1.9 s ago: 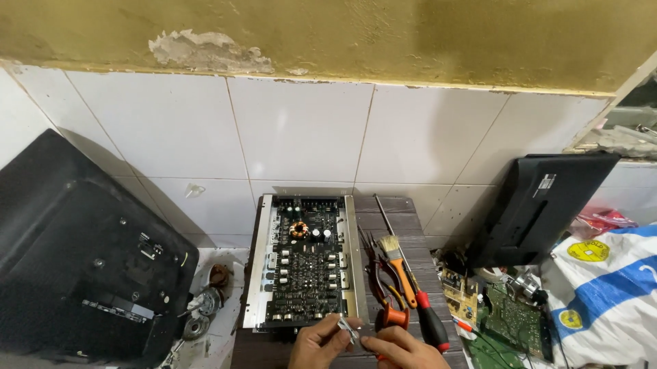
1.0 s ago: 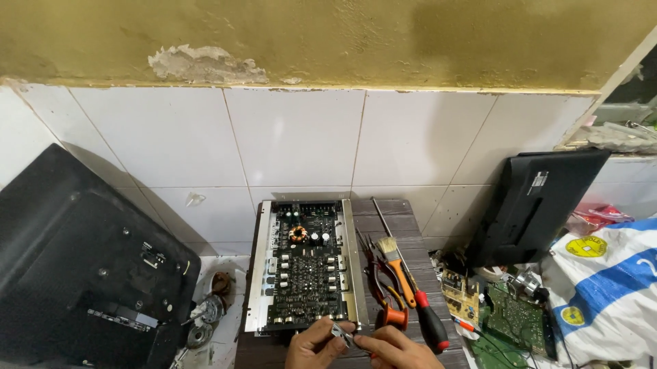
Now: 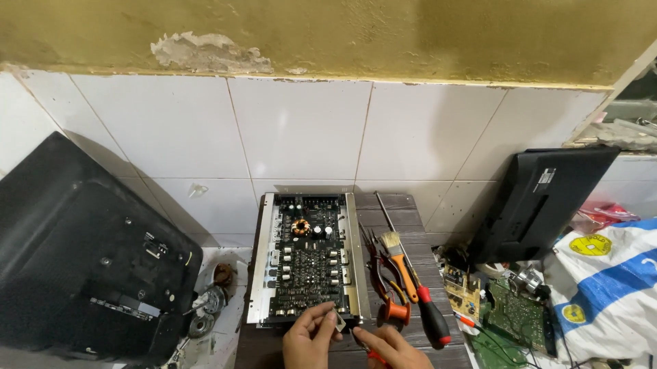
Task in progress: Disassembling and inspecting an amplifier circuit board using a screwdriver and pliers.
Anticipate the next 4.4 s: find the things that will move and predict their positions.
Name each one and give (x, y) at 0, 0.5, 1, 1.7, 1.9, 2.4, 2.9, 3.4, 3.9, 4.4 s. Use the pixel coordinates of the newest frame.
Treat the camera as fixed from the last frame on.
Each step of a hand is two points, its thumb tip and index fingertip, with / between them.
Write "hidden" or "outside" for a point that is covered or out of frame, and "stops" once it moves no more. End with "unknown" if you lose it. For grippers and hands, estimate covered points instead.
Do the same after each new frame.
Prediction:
small silver metal clamp: (339, 322) (342, 349) (350, 347) (354, 342) stops
red-handled utility knife: (377, 357) (385, 366) (405, 359) (411, 359) stops
left hand: (334, 314)/(335, 305) (344, 348)/(340, 345) (354, 356)/(344, 339) (353, 350)/(346, 345) (351, 350)/(352, 338) stops
right hand: (374, 355)/(354, 327) (374, 365)/(363, 352) (379, 366)/(361, 348) (384, 362)/(366, 344) (384, 362)/(366, 343) (385, 363)/(367, 344) (385, 361)/(366, 346) (385, 358)/(366, 341) (382, 357)/(366, 345) (380, 357)/(365, 347)

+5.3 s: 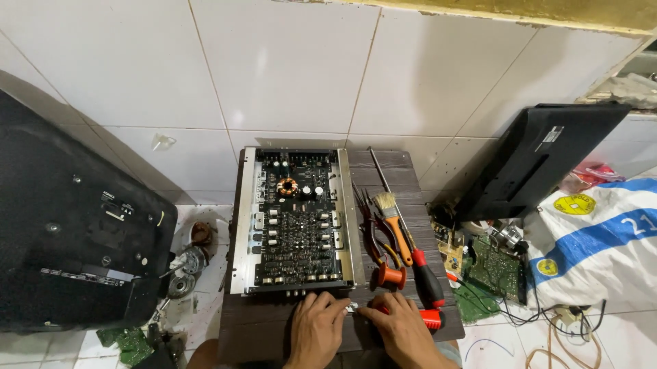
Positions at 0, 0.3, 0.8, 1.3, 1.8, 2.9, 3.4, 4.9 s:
small silver metal clamp: (351, 307) (351, 308) (352, 309) (351, 308) (352, 309) (350, 309) (348, 304) (359, 265)
red-handled utility knife: (403, 316) (404, 315) (405, 315) (403, 315) (406, 318) (407, 319) (406, 328) (413, 292)
left hand: (343, 310)/(349, 300) (342, 310)/(348, 300) (343, 310)/(349, 301) (342, 310)/(350, 300) (341, 311)/(350, 299) (342, 309)/(351, 300) (350, 317)/(343, 298) (361, 262)/(364, 260)
right hand: (375, 319)/(358, 307) (377, 317)/(359, 305) (377, 318)/(361, 305) (377, 318)/(360, 303) (375, 318)/(361, 307) (376, 326)/(352, 305) (374, 326)/(355, 303) (419, 291)/(408, 273)

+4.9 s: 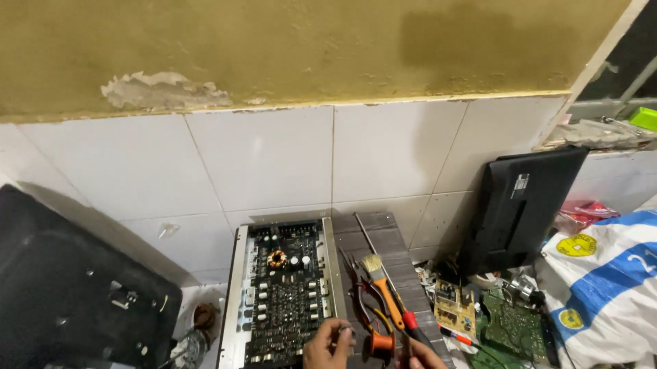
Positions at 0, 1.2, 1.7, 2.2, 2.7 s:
small silver metal clamp: (346, 331) (308, 217) stops
red-handled utility knife: (409, 357) (339, 227) stops
left hand: (347, 328)/(352, 325) (300, 209)/(305, 228) unknown
right hand: (414, 355)/(403, 336) (329, 225)/(321, 220) (332, 225)/(323, 223) (329, 225)/(321, 221) (326, 224)/(321, 219)

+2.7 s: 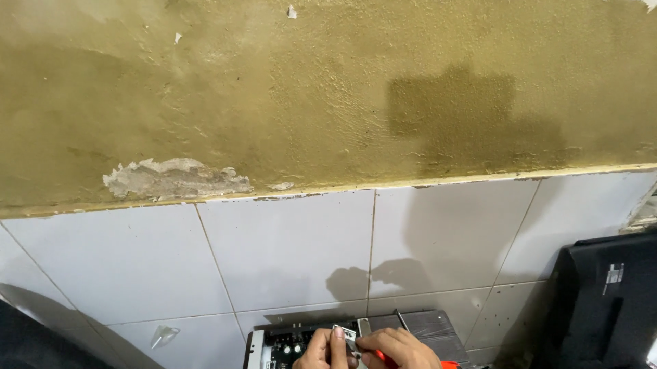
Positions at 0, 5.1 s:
left hand: (339, 329)/(351, 351) (342, 330)/(340, 337)
right hand: (366, 350)/(359, 343) (382, 341)/(378, 323)

